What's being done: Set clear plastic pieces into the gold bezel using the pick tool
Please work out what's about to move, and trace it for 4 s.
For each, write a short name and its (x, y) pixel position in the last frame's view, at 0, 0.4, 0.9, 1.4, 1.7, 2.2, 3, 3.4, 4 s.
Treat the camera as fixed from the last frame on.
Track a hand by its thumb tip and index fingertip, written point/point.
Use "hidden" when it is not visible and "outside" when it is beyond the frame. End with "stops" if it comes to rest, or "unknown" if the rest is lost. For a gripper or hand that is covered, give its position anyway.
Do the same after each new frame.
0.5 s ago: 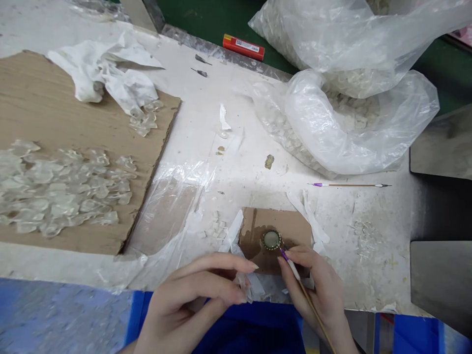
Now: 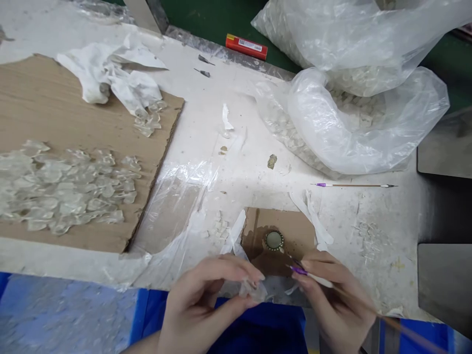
wooden pick tool with purple and gray needle tips: (345, 293) (355, 287) (356, 311) (352, 317) (349, 322) (334, 290) (348, 309) (349, 300) (335, 303)
clear plastic piece: (254, 290) (269, 306) (269, 308) (268, 309) (267, 306) (264, 298) (268, 299) (269, 305) (279, 328)
left hand: (256, 292)/(253, 285) (274, 314)/(277, 300) (272, 328)/(267, 302) (272, 328)/(267, 300) (271, 327)/(267, 300) (270, 311)/(266, 290) (272, 316)/(263, 294) (274, 317)/(275, 294) (279, 344)/(284, 313)
right hand: (297, 269)/(295, 269) (326, 283)/(314, 288) (319, 306)/(309, 308) (314, 310)/(304, 312) (316, 312)/(305, 313) (295, 260)/(291, 263) (311, 300)/(309, 301) (335, 288)/(318, 277) (300, 321)/(313, 304)

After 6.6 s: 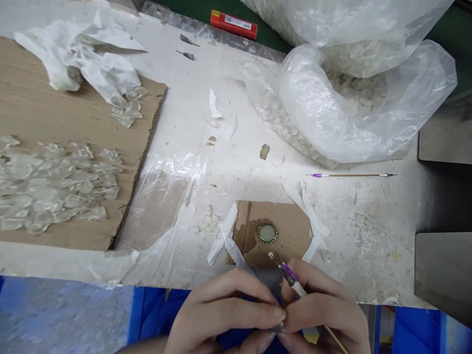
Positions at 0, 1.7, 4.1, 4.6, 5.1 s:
wooden pick tool with purple and gray needle tips: (313, 307) (319, 308) hidden hidden (315, 239)
clear plastic piece: (277, 326) (286, 330) (80, 313) hidden hidden
left hand: (270, 335)/(297, 321) (285, 346)/(307, 324) outside/(103, 239) unknown
right hand: (272, 324)/(274, 345) (283, 334)/(285, 344) unknown

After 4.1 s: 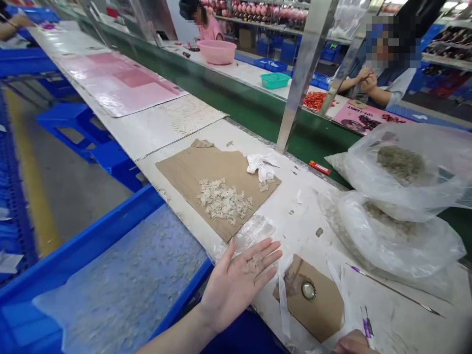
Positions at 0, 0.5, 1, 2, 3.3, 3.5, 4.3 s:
wooden pick tool with purple and gray needle tips: hidden hidden (342, 313) (338, 329) (346, 323) stops
small clear plastic piece: hidden hidden hidden (295, 287) (301, 296) (298, 304) (296, 287)
left hand: (239, 233)/(271, 242) (218, 189)/(219, 201) (264, 252)/(270, 249) (298, 293)/(302, 285) (301, 297)/(297, 293) (292, 308)/(294, 297) (294, 286)/(294, 285)

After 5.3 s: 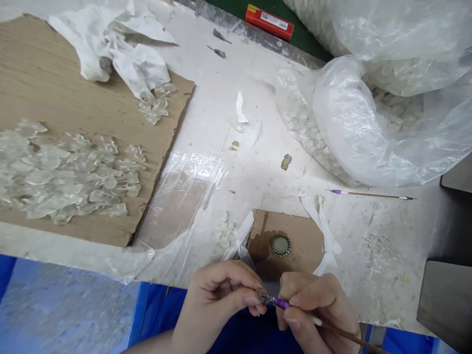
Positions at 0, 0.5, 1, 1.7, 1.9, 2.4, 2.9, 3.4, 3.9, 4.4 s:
wooden pick tool with purple and gray needle tips: (336, 330) (344, 332) (346, 329) (349, 326) (347, 325) (348, 321) (350, 316) (348, 325) (343, 327) (349, 327)
left hand: (264, 290)/(261, 293) (256, 300)/(269, 289) (269, 297)/(258, 289) (281, 302)/(268, 290) (279, 302)/(269, 292) (280, 306)/(270, 293) (271, 294)/(265, 287) (272, 294)/(272, 290) stops
right hand: (291, 313)/(290, 321) (313, 323)/(307, 324) unknown

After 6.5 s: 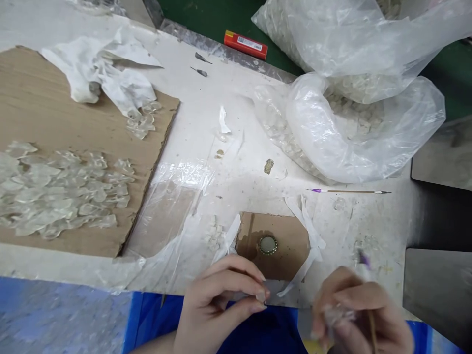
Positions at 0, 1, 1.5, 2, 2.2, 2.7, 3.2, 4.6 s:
wooden pick tool with purple and gray needle tips: (369, 305) (307, 306) (314, 303) (317, 303) (315, 302) (315, 302) hidden (306, 299)
small clear plastic piece: (262, 296) (269, 336) (272, 330) (269, 332) (268, 332) (264, 330) hidden hidden
clear plastic piece: (338, 319) (279, 338) (278, 338) (276, 338) (275, 336) (271, 331) (270, 338) (247, 283)
left hand: (270, 298)/(270, 298) outside/(283, 351) outside/(266, 353) outside/(277, 353) outside/(276, 325) outside/(280, 322) outside/(285, 334) (251, 292)/(258, 265)
right hand: (328, 330)/(326, 315) outside/(272, 327) (273, 347)/(264, 323) (269, 345)/(261, 323) outside/(267, 326) (272, 346)/(263, 320) unknown

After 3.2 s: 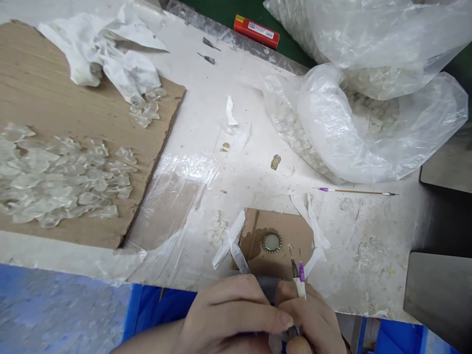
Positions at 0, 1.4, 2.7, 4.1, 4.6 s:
wooden pick tool with purple and gray needle tips: hidden (312, 301) (337, 305) (352, 276) (322, 268)
clear plastic piece: (278, 342) (254, 282) (261, 294) (259, 287) (264, 291)
left hand: outside/(295, 339) (256, 291)/(266, 265) (269, 305)/(265, 276) (265, 295)/(264, 270) (268, 303)/(264, 273)

